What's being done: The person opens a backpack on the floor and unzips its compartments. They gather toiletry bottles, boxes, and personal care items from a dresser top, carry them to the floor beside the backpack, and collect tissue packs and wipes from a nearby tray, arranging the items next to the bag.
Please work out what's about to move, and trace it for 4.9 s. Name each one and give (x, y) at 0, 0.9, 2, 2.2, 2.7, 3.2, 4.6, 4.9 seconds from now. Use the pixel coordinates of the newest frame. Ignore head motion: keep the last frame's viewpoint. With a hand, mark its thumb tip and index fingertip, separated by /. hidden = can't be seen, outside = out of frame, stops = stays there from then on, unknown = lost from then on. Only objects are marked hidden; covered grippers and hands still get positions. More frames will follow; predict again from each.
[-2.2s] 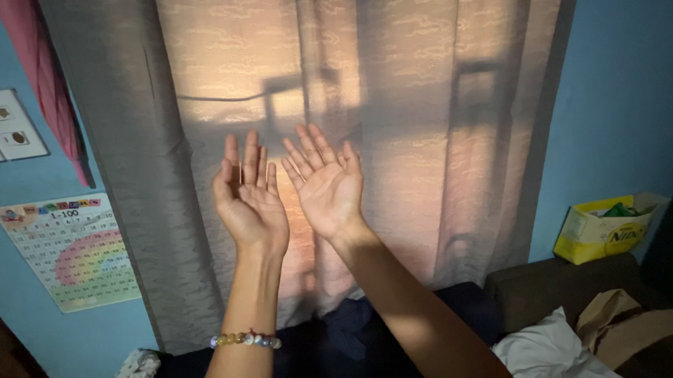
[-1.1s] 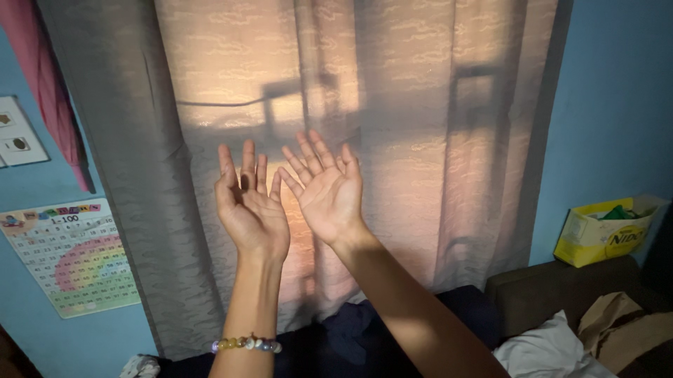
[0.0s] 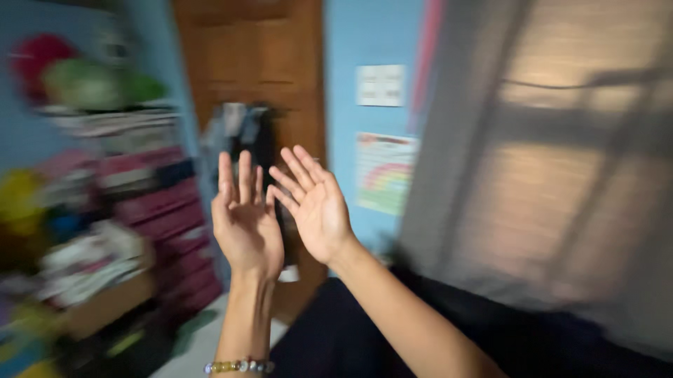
left hand: (223, 189)/(225, 156) outside unknown
right hand: (320, 167)/(295, 147) outside unknown

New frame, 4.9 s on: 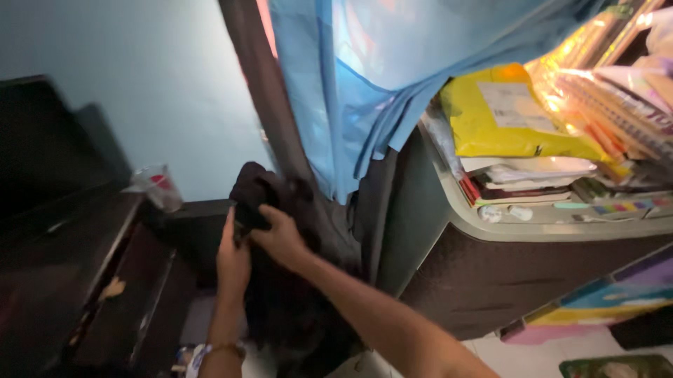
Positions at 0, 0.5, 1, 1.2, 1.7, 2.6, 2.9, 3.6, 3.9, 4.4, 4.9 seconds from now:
black backpack: (292, 278) outside outside outside outside outside outside outside outside outside outside
left hand: (244, 232)/(232, 206) (212, 290)/(174, 237) outside/(398, 344) outside/(446, 356) outside/(475, 351) (437, 377)/(444, 357) (429, 376)/(434, 353) (434, 376)/(436, 353) (479, 365)/(472, 354) (437, 356)/(432, 352) (423, 372)/(412, 361)
right hand: (252, 231)/(261, 205) (294, 295)/(286, 282) outside outside outside (475, 368)/(473, 358) (466, 360)/(469, 342) (480, 347)/(479, 348) (483, 360)/(478, 355) (480, 359)/(478, 352) (485, 349)/(493, 344)

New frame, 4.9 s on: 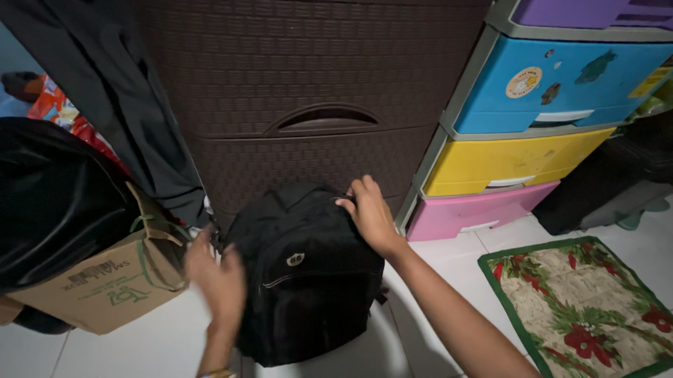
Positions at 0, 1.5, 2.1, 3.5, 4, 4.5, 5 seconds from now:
black backpack: (305, 275) (272, 278) (276, 278) (259, 281) (256, 281) (281, 284) (281, 282)
left hand: (230, 249)/(207, 229) (251, 201)/(249, 199) (290, 247)/(279, 224) (317, 249)/(311, 232) (294, 243)/(293, 240) (238, 256)/(241, 252) (228, 331)/(233, 332)
right hand: (338, 202)/(351, 194) (362, 260)/(363, 252) (346, 273)/(350, 265) (310, 237)/(314, 241) (318, 247)/(322, 248) (309, 258)/(307, 242) (287, 290)/(290, 281)

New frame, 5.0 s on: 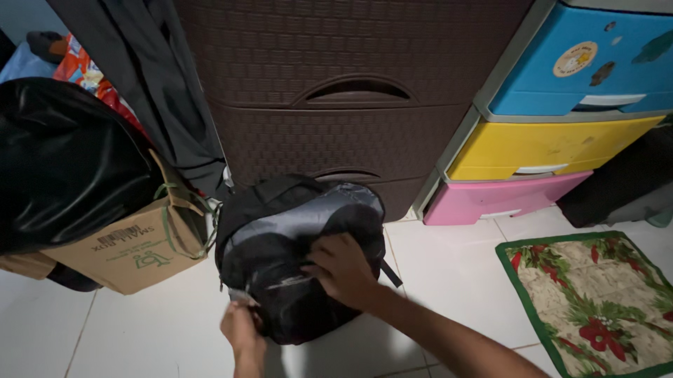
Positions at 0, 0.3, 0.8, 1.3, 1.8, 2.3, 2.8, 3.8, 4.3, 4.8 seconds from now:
black backpack: (300, 259) (306, 259) (315, 274) (314, 279) (318, 284) (319, 280) (322, 283) (323, 282) (301, 269) (295, 266)
left hand: (244, 302)/(249, 303) (257, 313)/(263, 309) (251, 234)/(236, 224) (247, 239)/(241, 222) (273, 308)/(264, 308) (275, 308)/(263, 300) (248, 277)/(244, 279) (276, 244)/(241, 225) (211, 216)/(189, 209) (259, 323)/(268, 267)
right hand: (308, 269)/(312, 260) (327, 264)/(331, 253) (336, 351)/(334, 350) (320, 294)/(312, 256) (298, 232)/(298, 219) (321, 210)/(316, 196) (297, 246)/(296, 234) (309, 346)/(296, 296) (283, 277)/(290, 254) (302, 260)/(300, 206)

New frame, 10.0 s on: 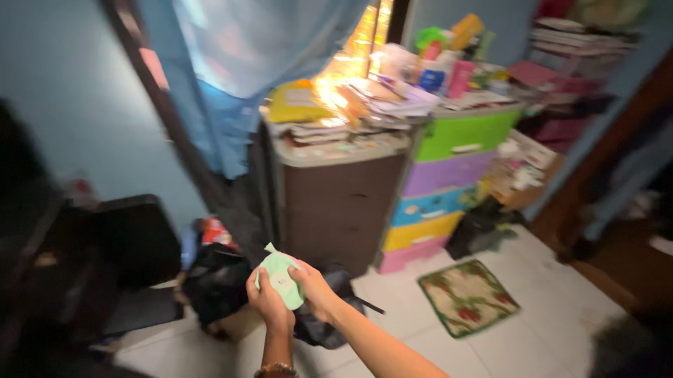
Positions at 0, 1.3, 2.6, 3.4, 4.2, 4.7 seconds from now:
small mint green pouch: (281, 278) (316, 347) (309, 376) hidden hidden hidden
left hand: (260, 270)/(261, 266) (312, 355)/(307, 351) outside/(307, 377) (301, 352)/(288, 342) (134, 298)/(114, 281) outside
right hand: (292, 269)/(281, 263) (323, 349)/(311, 344) outside/(313, 373) (303, 356)/(294, 341) (145, 299)/(122, 271) outside

